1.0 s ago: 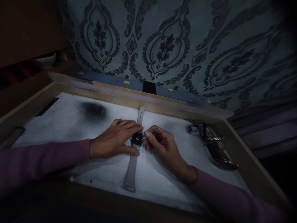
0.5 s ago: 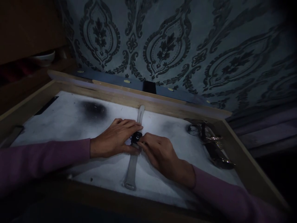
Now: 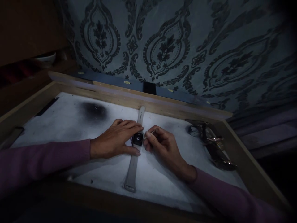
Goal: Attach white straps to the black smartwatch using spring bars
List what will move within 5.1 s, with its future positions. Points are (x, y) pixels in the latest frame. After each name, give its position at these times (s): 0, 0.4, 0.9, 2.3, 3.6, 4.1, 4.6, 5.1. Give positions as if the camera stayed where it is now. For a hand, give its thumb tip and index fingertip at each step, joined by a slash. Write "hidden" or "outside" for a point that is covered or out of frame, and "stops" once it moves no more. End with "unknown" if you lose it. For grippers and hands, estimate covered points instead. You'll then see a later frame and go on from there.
thin metal spring bar tool: (148, 136) (147, 136) (143, 137) (145, 137) (142, 136) (144, 135) stops
right hand: (145, 132)/(147, 139) (144, 133)/(146, 139) (142, 136)/(145, 144) (144, 131)/(147, 138) (141, 136)/(142, 143) (141, 133)/(144, 139) stops

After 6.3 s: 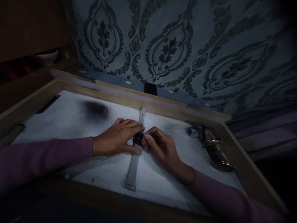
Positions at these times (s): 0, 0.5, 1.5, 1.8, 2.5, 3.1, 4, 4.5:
black smartwatch with white straps: (138, 139) (138, 139) (138, 139) (138, 138) (138, 139) (141, 131) stops
thin metal spring bar tool: (144, 135) (143, 138) (143, 140) (144, 139) (148, 132) (152, 130) stops
left hand: (141, 154)/(146, 132) (141, 154)/(147, 132) (140, 155)/(147, 132) (141, 155)/(147, 131) (140, 154)/(148, 133) (135, 135)/(142, 138) (144, 148)/(145, 147) (144, 138)/(144, 142)
right hand: (144, 134)/(146, 140) (144, 138)/(144, 144) (143, 140)/(142, 146) (143, 138)/(144, 146) (147, 130)/(147, 135) (152, 125)/(152, 129) (152, 124)/(151, 126) (151, 126)/(153, 131)

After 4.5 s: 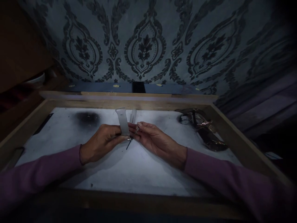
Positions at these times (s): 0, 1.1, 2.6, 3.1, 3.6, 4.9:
black smartwatch with white straps: (127, 132) (127, 149) (128, 142) stops
thin metal spring bar tool: (138, 128) (135, 133) (134, 132) (133, 134) hidden (131, 138)
left hand: (130, 137)/(133, 140) (131, 162)/(128, 154) (131, 155)/(133, 140) stops
right hand: (135, 123)/(139, 127) (133, 126)/(135, 131) (128, 133)/(131, 139) (129, 133)/(131, 139) (128, 139)/(129, 146) (130, 137)/(132, 144)

